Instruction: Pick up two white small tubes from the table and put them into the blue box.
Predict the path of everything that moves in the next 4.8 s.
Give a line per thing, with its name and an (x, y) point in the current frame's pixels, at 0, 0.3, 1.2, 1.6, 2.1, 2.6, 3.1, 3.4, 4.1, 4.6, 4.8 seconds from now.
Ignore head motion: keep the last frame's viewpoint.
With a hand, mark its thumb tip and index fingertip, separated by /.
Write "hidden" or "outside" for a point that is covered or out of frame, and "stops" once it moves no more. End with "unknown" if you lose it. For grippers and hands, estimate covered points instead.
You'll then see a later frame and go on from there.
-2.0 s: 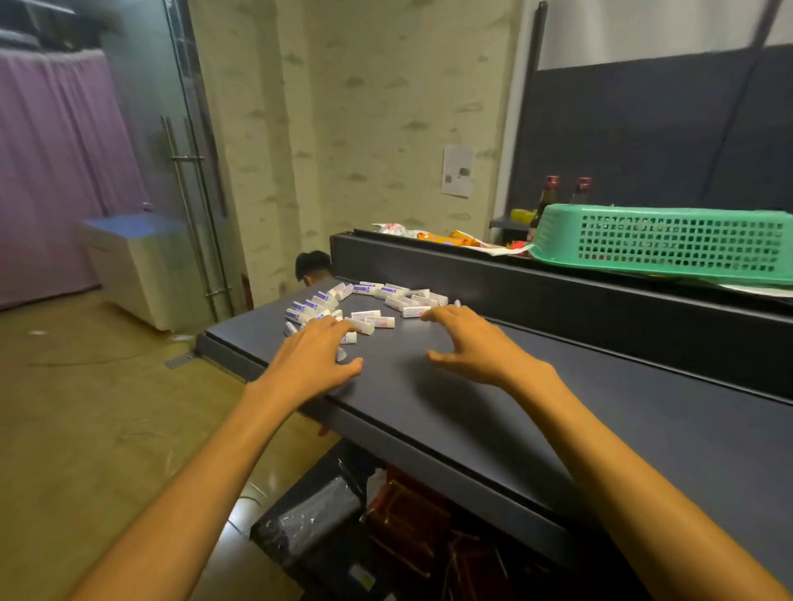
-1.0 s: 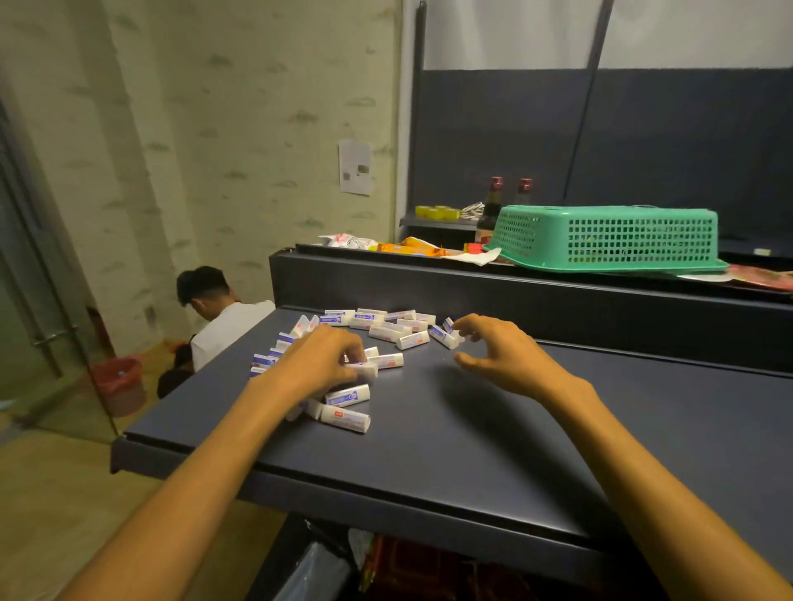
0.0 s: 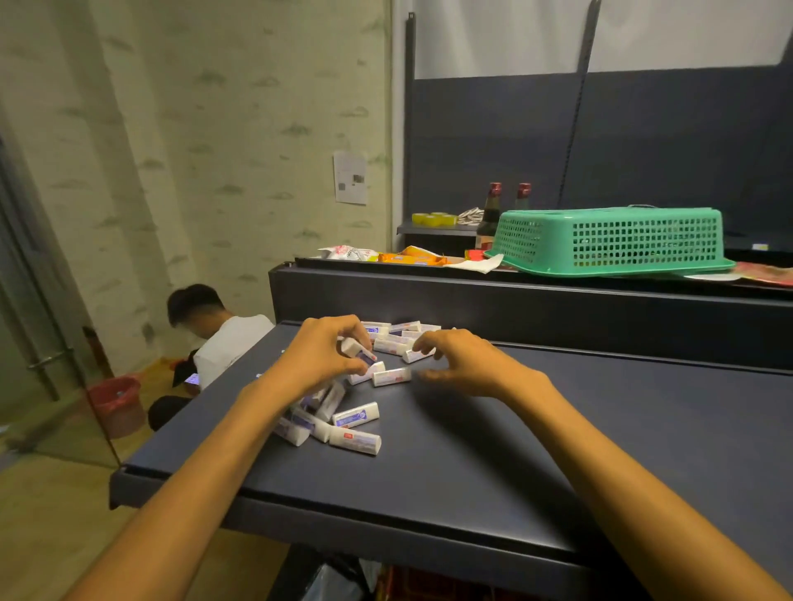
small white tube with blue label: (358, 352) (343, 346) (365, 344) (373, 342) (383, 343) (501, 362) outside outside outside outside outside
small white tube with blue label: (392, 377) (388, 377) (417, 347) (438, 347) (451, 350) (598, 388) outside hidden hidden outside outside
left hand: (368, 371)/(369, 351) (352, 357)/(358, 343) (373, 355)/(373, 337) (379, 352)/(385, 334) (382, 352)/(393, 336) (497, 374)/(511, 357) outside outside outside outside outside
right hand: (417, 372)/(412, 346) (395, 373)/(393, 365) (425, 352)/(418, 334) (442, 337)/(438, 334) (448, 364)/(448, 338) (590, 403)/(583, 378) outside outside outside outside outside

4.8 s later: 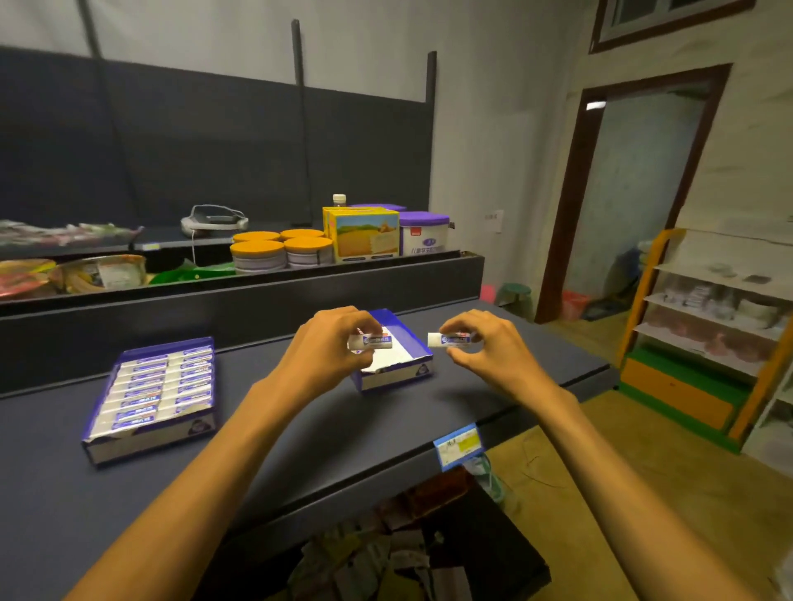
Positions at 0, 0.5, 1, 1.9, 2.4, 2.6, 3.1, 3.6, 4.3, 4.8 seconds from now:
small white tube with blue label: (370, 341) (351, 320) (339, 309) (352, 319) (388, 342) (385, 348) stops
small white tube with blue label: (450, 338) (396, 325) (369, 343) (373, 343) (380, 343) stops
left hand: (373, 354)/(380, 330) (345, 337)/(346, 320) (332, 326)/(333, 309) (342, 337)/(340, 321) (377, 357)/(377, 344) (370, 363)/(369, 346) (371, 360)/(368, 347) (367, 356)/(367, 346) (322, 330)/(310, 310) (207, 411)/(181, 370)
right hand: (447, 350)/(440, 330) (386, 339)/(379, 326) (359, 362)/(352, 348) (358, 348)/(351, 339) (386, 335)/(378, 320) (384, 337)/(376, 322) (385, 338)/(376, 323) (386, 337)/(376, 324) (380, 327)/(371, 305) (281, 373)/(261, 340)

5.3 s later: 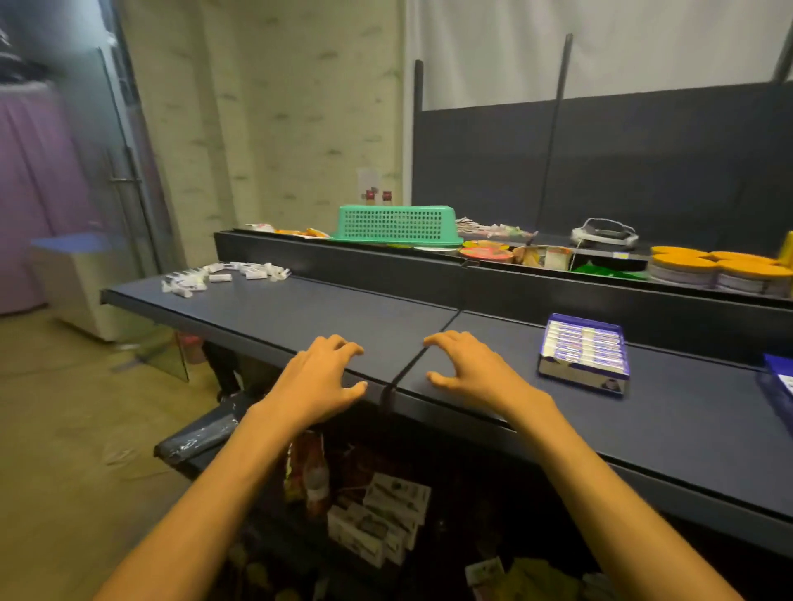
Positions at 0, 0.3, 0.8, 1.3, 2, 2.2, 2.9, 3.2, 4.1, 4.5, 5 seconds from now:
small white tube with blue label: (219, 278) (219, 278) (219, 278) (219, 278) (222, 276) (220, 273) (219, 261) (219, 260) (229, 258) (227, 258) (234, 262)
left hand: (370, 379)/(365, 342) (247, 370)/(244, 335) (179, 322)/(179, 300) (189, 283)/(193, 268) (224, 277)/(225, 278) (225, 278)/(227, 271) (224, 273)/(222, 262) (225, 270)/(226, 260) (229, 264)/(239, 254) (227, 263)/(236, 255) (235, 267)/(243, 258)
right hand: (425, 373)/(422, 340) (304, 355)/(302, 325) (228, 309)/(229, 288) (230, 284)/(233, 266) (253, 276)/(261, 263) (254, 276)/(262, 263) (255, 274)/(262, 262) (259, 271)/(269, 263) (261, 269)/(267, 260) (258, 274)/(261, 268) (264, 280)/(267, 273)

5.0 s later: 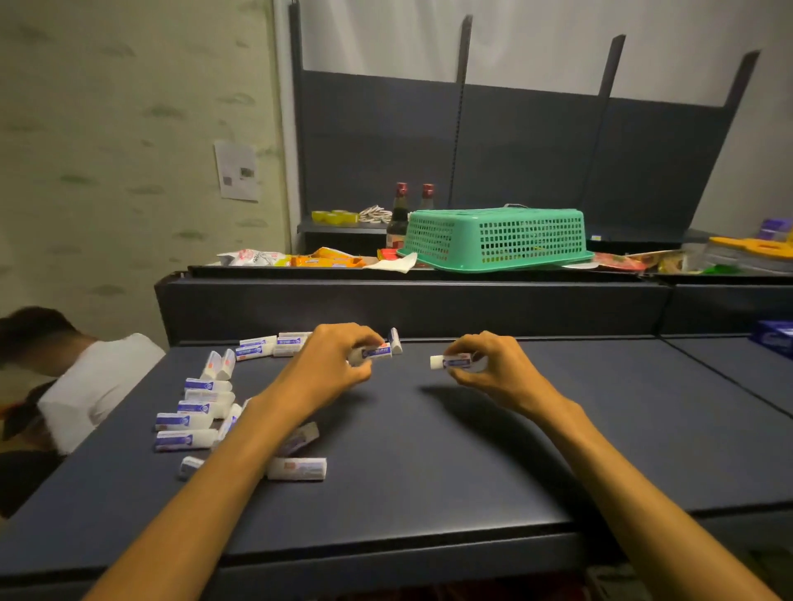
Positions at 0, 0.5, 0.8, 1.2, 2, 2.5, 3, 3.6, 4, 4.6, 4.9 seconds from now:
small white tube with blue label: (372, 353) (582, 385) outside outside outside outside outside outside outside outside outside
small white tube with blue label: (451, 362) (681, 406) outside outside outside outside outside outside outside outside outside
left hand: (370, 362)/(382, 340) (572, 401)/(592, 381) outside outside outside outside outside outside outside outside outside
right hand: (448, 373)/(444, 357) (681, 423)/(677, 402) outside outside outside outside outside outside outside outside outside

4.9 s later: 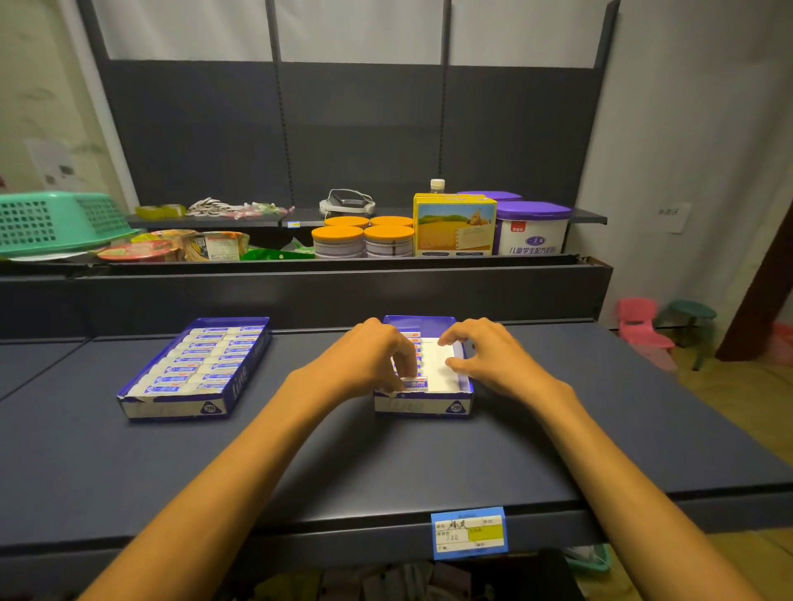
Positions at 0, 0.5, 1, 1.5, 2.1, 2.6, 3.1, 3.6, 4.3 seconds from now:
left hand: (406, 383)/(415, 367) (399, 386)/(409, 373) (403, 382)/(408, 366) (401, 375)/(404, 358) (306, 383)/(295, 340) outside outside outside outside
right hand: (444, 361)/(439, 339) (443, 361)/(440, 341) (443, 363)/(439, 342) (441, 361)/(439, 341) (364, 368)/(361, 325) (104, 438)/(107, 383) outside outside outside

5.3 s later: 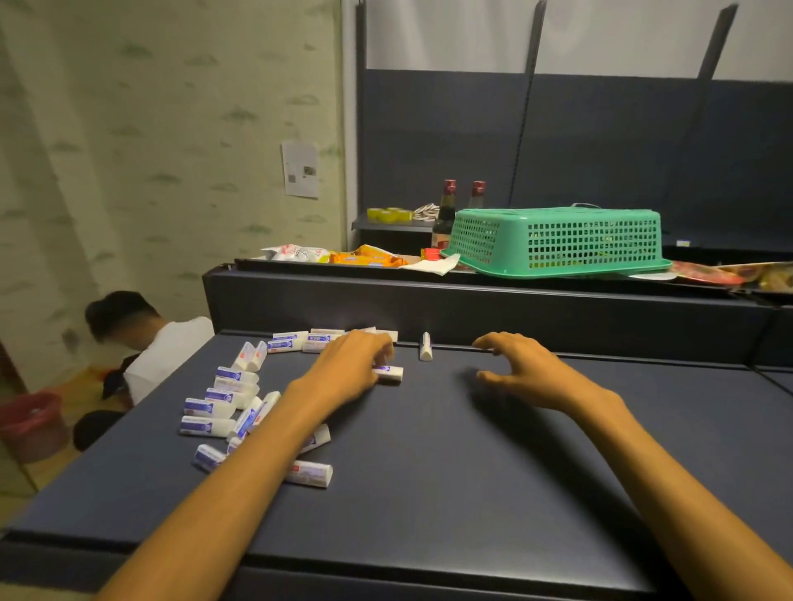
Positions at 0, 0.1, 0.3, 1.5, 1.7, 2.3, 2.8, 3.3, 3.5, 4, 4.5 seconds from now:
small white tube with blue label: (387, 373) (387, 369) (388, 359) (372, 335) (372, 336) (393, 351) (582, 401) outside outside outside outside
small white tube with blue label: (426, 347) (426, 347) (426, 347) (428, 356) (430, 357) (473, 352) (697, 420) outside outside outside outside
left hand: (381, 369)/(391, 352) (388, 372)/(393, 352) (392, 371)/(393, 352) (372, 343)/(377, 328) (370, 344)/(377, 328) (394, 359)/(399, 344) (586, 420)/(593, 398) outside outside outside outside
right hand: (475, 373)/(471, 342) (475, 371)/(471, 338) (476, 364)/(471, 332) (435, 358)/(432, 349) (433, 361)/(428, 350) (481, 369)/(473, 351) (712, 445)/(703, 416) outside outside outside outside

